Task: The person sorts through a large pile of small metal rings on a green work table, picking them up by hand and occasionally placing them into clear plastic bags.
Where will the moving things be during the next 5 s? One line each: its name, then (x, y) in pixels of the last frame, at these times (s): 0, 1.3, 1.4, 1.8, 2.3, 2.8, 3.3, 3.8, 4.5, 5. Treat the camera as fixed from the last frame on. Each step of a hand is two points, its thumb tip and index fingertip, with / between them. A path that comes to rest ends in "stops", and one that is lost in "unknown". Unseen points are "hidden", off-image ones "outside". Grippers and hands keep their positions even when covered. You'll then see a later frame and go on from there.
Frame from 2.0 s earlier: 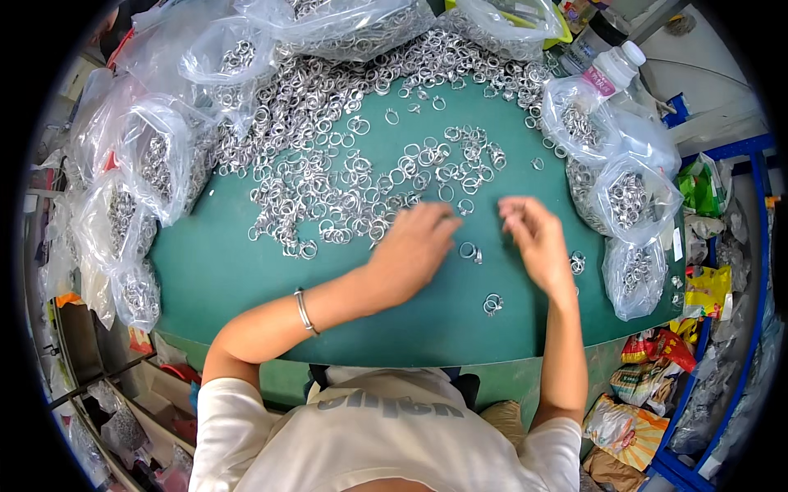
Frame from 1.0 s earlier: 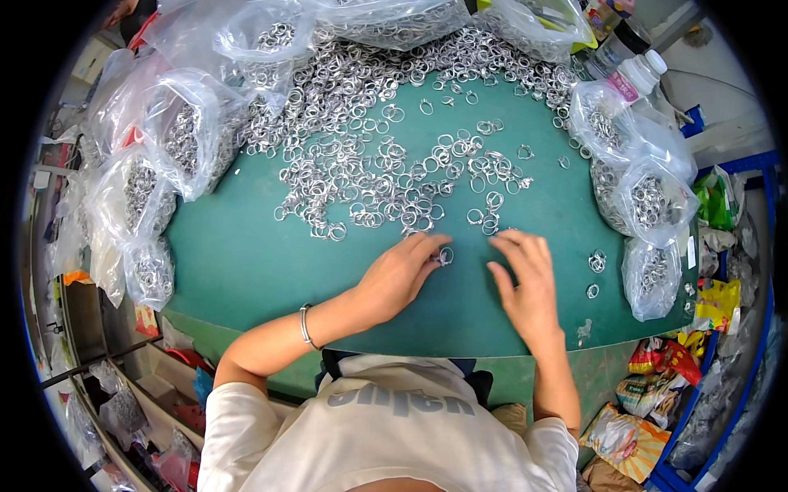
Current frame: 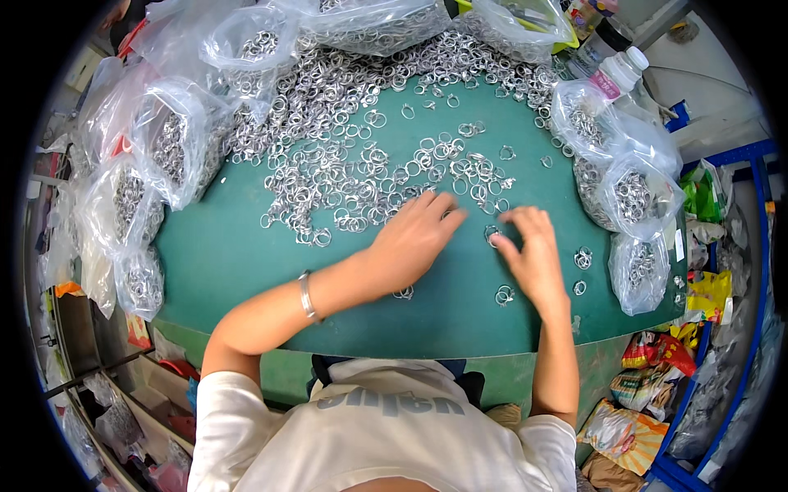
single silver ring: hidden hidden hidden (276, 255) (155, 181) (196, 246) (201, 272) stops
left hand: (447, 237)/(463, 218) (389, 237)/(398, 219) (372, 240)/(382, 223) (280, 266)/(281, 247) (170, 175)/(160, 162) (209, 249)/(200, 234) (306, 228)/(293, 182) (288, 201)/(288, 190) (254, 205)/(253, 168) (375, 247)/(388, 216)
right hand: (498, 238)/(505, 219) (499, 195)/(508, 164) (471, 212)/(476, 174) (481, 144)/(487, 120) (466, 213)/(460, 168) (468, 213)/(454, 181) (356, 230)/(336, 200) (380, 184)/(373, 145) (400, 221)/(391, 200) (437, 241)/(430, 214)

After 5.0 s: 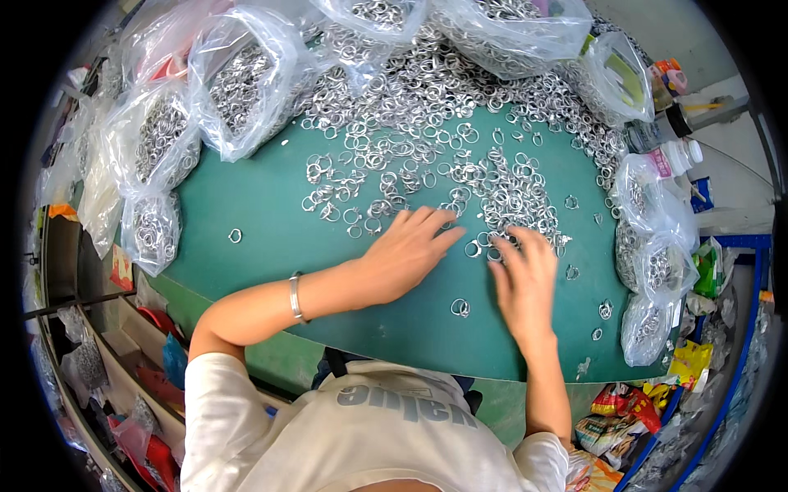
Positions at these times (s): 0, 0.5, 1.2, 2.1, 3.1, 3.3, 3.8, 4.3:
left hand: (437, 258)/(460, 232) (459, 267)/(476, 251) (477, 292)/(489, 284) (501, 166)/(510, 158) (215, 96)/(212, 79) (324, 146)/(350, 117) (485, 214)/(487, 198) (465, 187)/(469, 168)
right hand: (495, 266)/(498, 241) (501, 275)/(508, 260) (497, 294)/(500, 285) (549, 203)/(553, 198) (545, 242)/(558, 211) (521, 244)/(538, 205) (547, 230)/(556, 215) (503, 273)/(500, 255)

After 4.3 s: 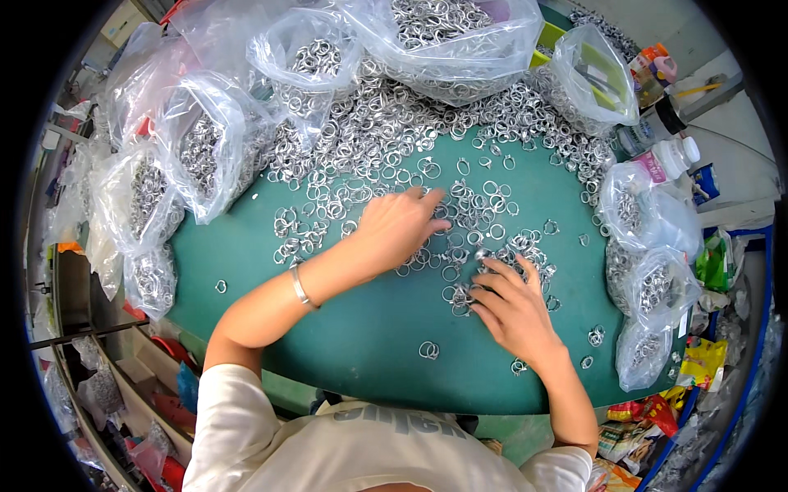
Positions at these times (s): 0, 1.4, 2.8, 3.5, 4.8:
handful of silver rings: hidden (367, 286) (472, 330) (473, 322) (449, 347)
left hand: (432, 224)/(436, 204) (395, 265)/(400, 265) (508, 309)/(512, 316) (501, 308)/(506, 307) (467, 308)/(481, 342)
right hand: (477, 310)/(473, 292) (497, 339)/(500, 306) (522, 318)/(536, 301) (541, 290)/(531, 296) (506, 345)/(509, 327)

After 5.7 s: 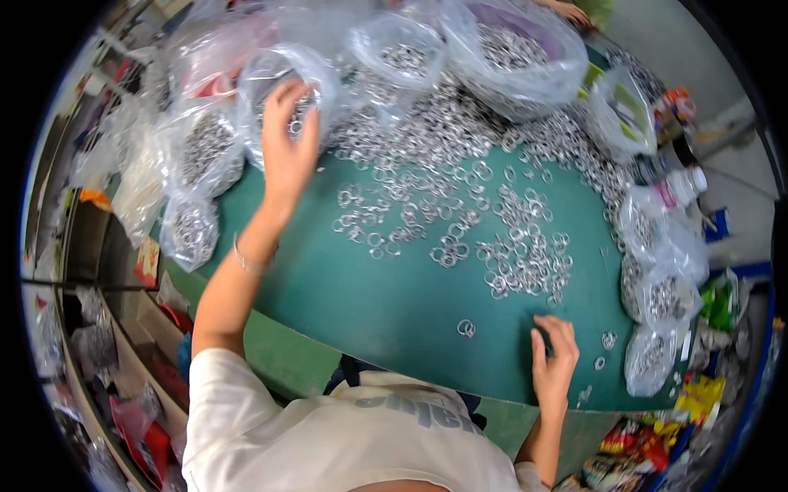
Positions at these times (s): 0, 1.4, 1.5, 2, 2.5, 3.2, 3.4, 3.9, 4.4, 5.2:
small bunch of silver rings: hidden (551, 264) (554, 261) (572, 274) (548, 286) (509, 305) (511, 306) stops
left hand: (312, 121)/(311, 97) (455, 338)/(470, 330) (452, 338)/(469, 330) (458, 337)/(483, 318) (491, 267)/(508, 247) (468, 239)/(489, 221) (452, 239)/(485, 220) (303, 139)/(298, 128) (302, 136)/(291, 119) (280, 137)/(277, 117)
right hand: (532, 330)/(537, 316) (540, 273)/(546, 251) (549, 271)/(549, 249) (574, 278)/(572, 257) (523, 280)/(530, 274) (496, 314)/(506, 311) (499, 317)/(513, 304) stops

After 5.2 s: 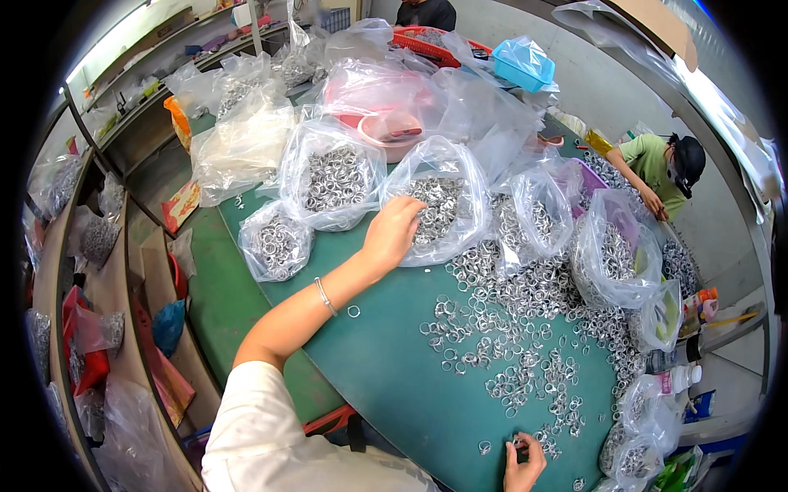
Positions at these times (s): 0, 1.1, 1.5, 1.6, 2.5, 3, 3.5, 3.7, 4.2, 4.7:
clear plastic bag of rings: (436, 202) (436, 202) (436, 202) (436, 202) (433, 209) (435, 215) (439, 219) (439, 219) (436, 207) (437, 213)
few silver rings: hidden (405, 201) (390, 241) (383, 251) hidden hidden hidden hidden (423, 229) hidden
left hand: (417, 224)/(426, 207) (417, 204)/(417, 203) (385, 244)/(394, 230) (382, 258)/(396, 236) (391, 236)/(395, 226) (426, 290)/(418, 280) (425, 259)/(441, 243) (428, 254)/(439, 246) (420, 232)/(425, 225) (425, 227)/(444, 194)
right hand: (508, 444)/(520, 436) (511, 444)/(522, 435) (519, 439)/(526, 431) (525, 437)/(531, 427) (532, 425)/(534, 420) (530, 422)/(533, 417) stops

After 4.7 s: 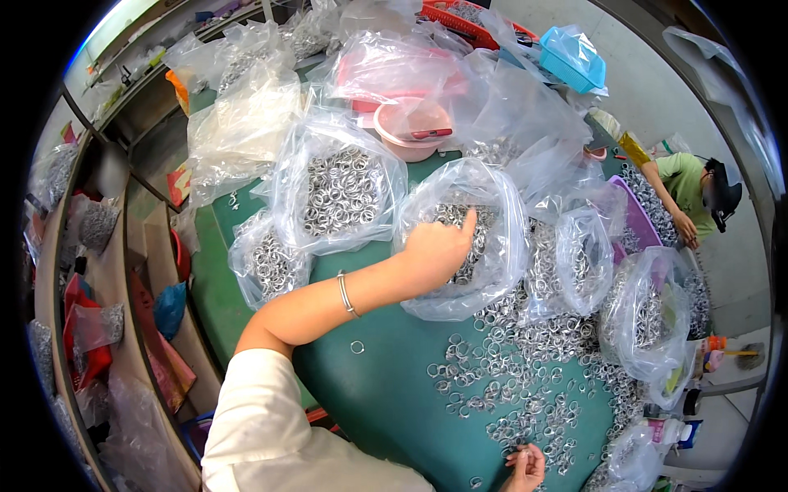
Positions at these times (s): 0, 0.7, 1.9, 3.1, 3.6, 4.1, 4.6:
few silver rings: hidden hidden hidden (527, 452) (624, 402) hidden hidden
left hand: (445, 251)/(471, 215) (436, 343)/(469, 318) (394, 300)/(403, 285) (541, 434)/(553, 434) (640, 397)/(639, 394) (535, 479)/(541, 469) (438, 457)/(461, 449)
right hand: (520, 452)/(527, 445) (519, 451)/(525, 444) (519, 454)/(524, 447) outside outside outside (481, 491)/(498, 486)

